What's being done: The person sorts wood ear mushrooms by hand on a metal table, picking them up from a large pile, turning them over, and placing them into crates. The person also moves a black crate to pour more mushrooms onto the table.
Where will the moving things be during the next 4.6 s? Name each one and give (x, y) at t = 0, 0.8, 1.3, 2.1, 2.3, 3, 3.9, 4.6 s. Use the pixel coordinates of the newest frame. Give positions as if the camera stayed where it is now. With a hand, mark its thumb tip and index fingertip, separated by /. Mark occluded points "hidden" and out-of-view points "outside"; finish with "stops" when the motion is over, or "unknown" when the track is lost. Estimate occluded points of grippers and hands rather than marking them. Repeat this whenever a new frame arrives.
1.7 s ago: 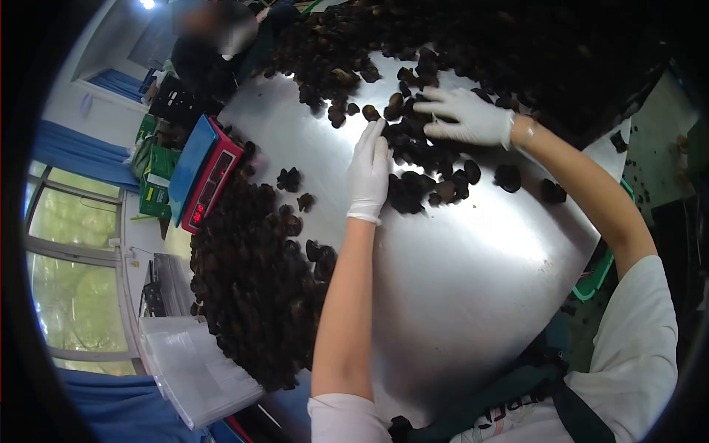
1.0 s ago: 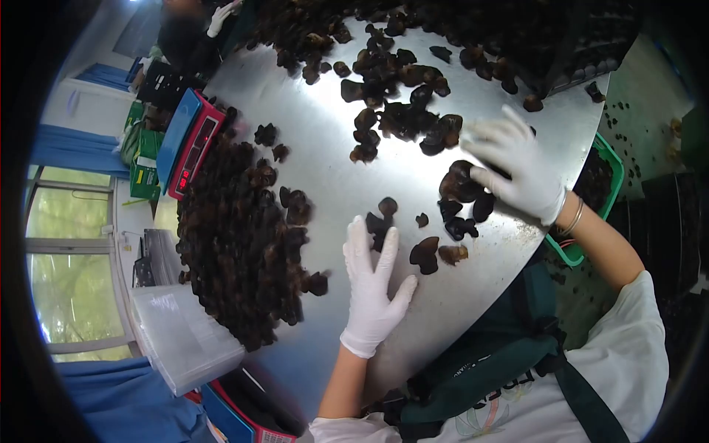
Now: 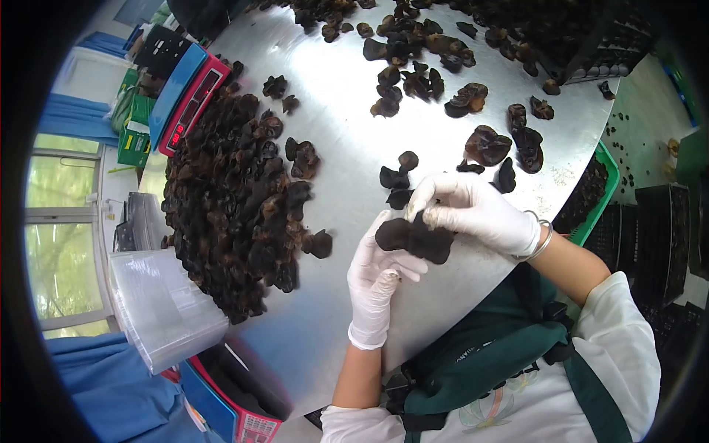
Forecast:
large dark wood ear mushroom: (415, 238) (424, 259) (318, 239) hidden hidden hidden hidden hidden
large brown cupped mushroom: (487, 145) (487, 145) (487, 145) (485, 150) (499, 147) (440, 216) (437, 225) (343, 260)
left hand: (394, 269)/(384, 211) (421, 264)/(406, 250) (335, 249)/(289, 228) (342, 249)/(313, 225) (343, 248)/(315, 226) (355, 256)/(343, 233) (372, 260)/(352, 232) (353, 259)/(330, 232)
right hand: (423, 220)/(410, 219) (451, 252)/(427, 243) (367, 254)/(338, 236) (474, 161)/(475, 144) (510, 144)/(503, 147) (454, 245)/(450, 234) (462, 230)/(464, 182) (474, 190)/(464, 170)

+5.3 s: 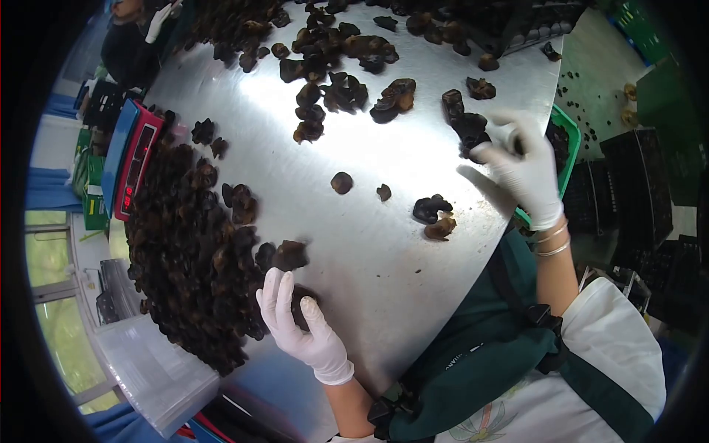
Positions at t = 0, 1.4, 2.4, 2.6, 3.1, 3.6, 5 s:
left hand: (306, 295)/(288, 274) (330, 302)/(309, 280) (406, 315)/(403, 302) (391, 315)/(390, 304) (350, 297)/(316, 268) (366, 85)/(323, 73) (335, 281)/(277, 257)
right hand: (480, 148)/(489, 120) (390, 198)/(377, 194) (338, 240)/(315, 199) (463, 124)/(457, 90) (434, 232)/(416, 185) (337, 41)/(334, 20) (311, 270)/(297, 256)

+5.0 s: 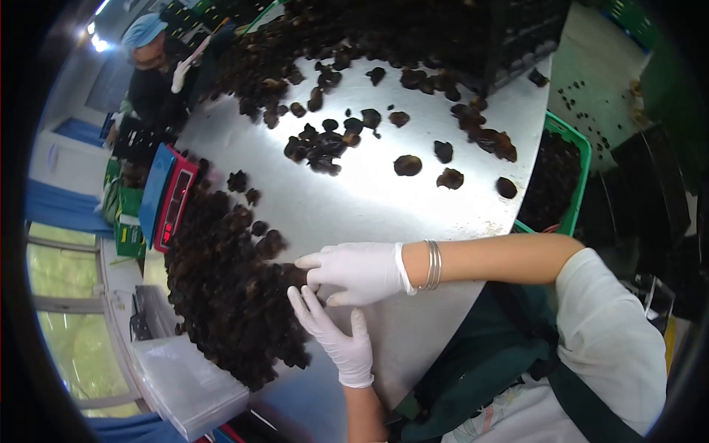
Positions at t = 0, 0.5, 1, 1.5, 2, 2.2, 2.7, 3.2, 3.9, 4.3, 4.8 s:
oval brown mushroom: (408, 165) (408, 165) (408, 165) (408, 165) (379, 187) (353, 299) stops
small black mushroom: (450, 178) (450, 178) (450, 178) (450, 178) (389, 184) (354, 261) (354, 261) (354, 261) (354, 261) (354, 261) (334, 281)
right hand: (331, 298)/(320, 287) (476, 147)/(483, 108) (468, 189)/(471, 181) (457, 168)/(449, 153) (382, 197)/(380, 183) (322, 185)/(322, 169) (384, 226)/(355, 200) (283, 213)/(265, 190) (398, 251)/(384, 245) (362, 214)/(355, 211) (353, 290)/(346, 272)

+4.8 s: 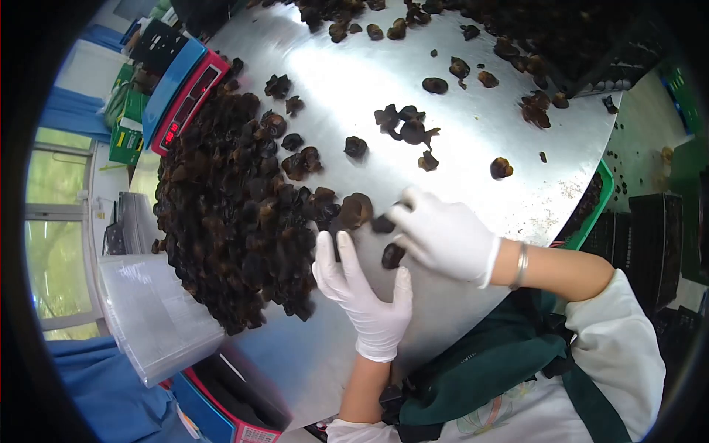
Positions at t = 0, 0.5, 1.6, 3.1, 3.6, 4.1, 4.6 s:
black plastic crate: (609, 55) (609, 55) (609, 55) (609, 55) (633, 45) (622, 25) (626, 30)
left hand: (392, 271)/(336, 234) (381, 269)/(336, 229) (386, 267)/(364, 228) (336, 151)/(310, 106) (435, 127)/(403, 86) (440, 128)/(411, 89) (439, 127)/(410, 89)
right hand: (402, 241)/(397, 218) (392, 136)/(381, 108) (604, 137)/(603, 112) (615, 68)/(654, 55) unknown

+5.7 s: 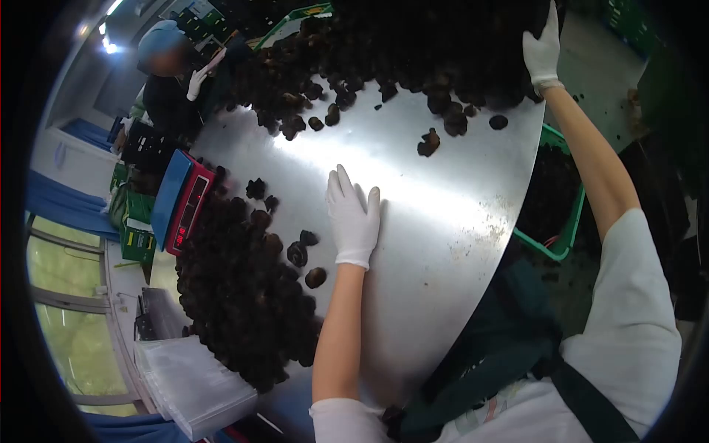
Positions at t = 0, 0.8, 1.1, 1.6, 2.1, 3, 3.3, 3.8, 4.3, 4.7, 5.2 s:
black plastic crate: (515, 33) (523, 57) stops
glossy black curled mushroom: hidden hidden hidden hidden hidden hidden (445, 184) (445, 184) (445, 184) (473, 181) (484, 181)
left hand: (374, 186)/(337, 165) (374, 192)/(341, 169) (374, 195)/(344, 169) (409, 142)/(381, 128) (418, 234)/(388, 194) (438, 300)/(394, 274) (438, 299)/(398, 272) (432, 301)/(390, 274) (299, 340)/(272, 329) (403, 194)/(397, 168) (385, 167)/(381, 158)
right hand: (535, 40)/(557, 9) (431, 159)/(432, 148) (547, 120)/(543, 110) (435, 101)/(430, 80) (459, 149)/(449, 128) (413, 241)/(405, 201) (440, 303)/(425, 277) (456, 232)/(459, 222) (468, 226)/(461, 184) (481, 206)/(470, 194) (474, 185)/(459, 167)

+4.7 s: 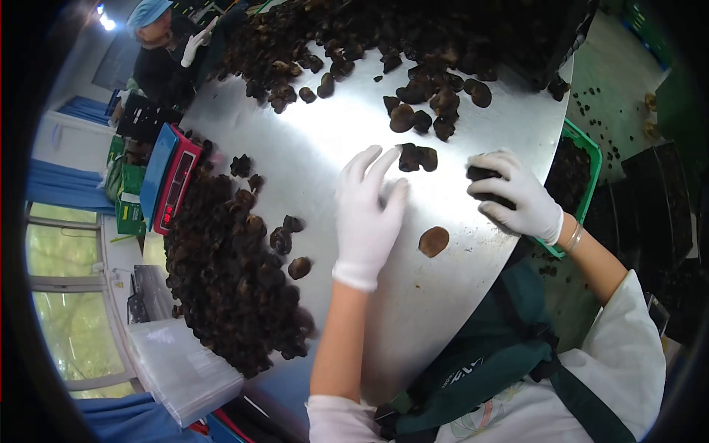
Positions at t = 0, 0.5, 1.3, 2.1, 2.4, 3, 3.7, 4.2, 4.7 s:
glossy black curled mushroom: (483, 175) (496, 177) (497, 165) (497, 165) (497, 165) (497, 165) (478, 210) (446, 213) hidden
angular dark mushroom: (409, 157) (409, 157) (356, 263) hidden hidden hidden hidden hidden hidden
dark brown rounded mushroom: (428, 158) (428, 158) (368, 204) (384, 210) (389, 233) hidden hidden hidden hidden
left hand: (399, 186)/(394, 154) (380, 152)/(376, 140) (345, 261)/(355, 270) (364, 261)/(333, 226) (399, 256)/(369, 218) (301, 281)/(279, 253) (477, 220)/(471, 196) (447, 219)/(437, 193) (344, 231)/(349, 216)
right hand: (488, 205)/(478, 191) (483, 181)/(468, 159) (386, 215)/(354, 198) (388, 202)/(372, 215) (397, 230)/(377, 225) (405, 255)/(388, 238) (504, 216)/(500, 208) (478, 241)/(475, 233) (429, 217)/(430, 198)

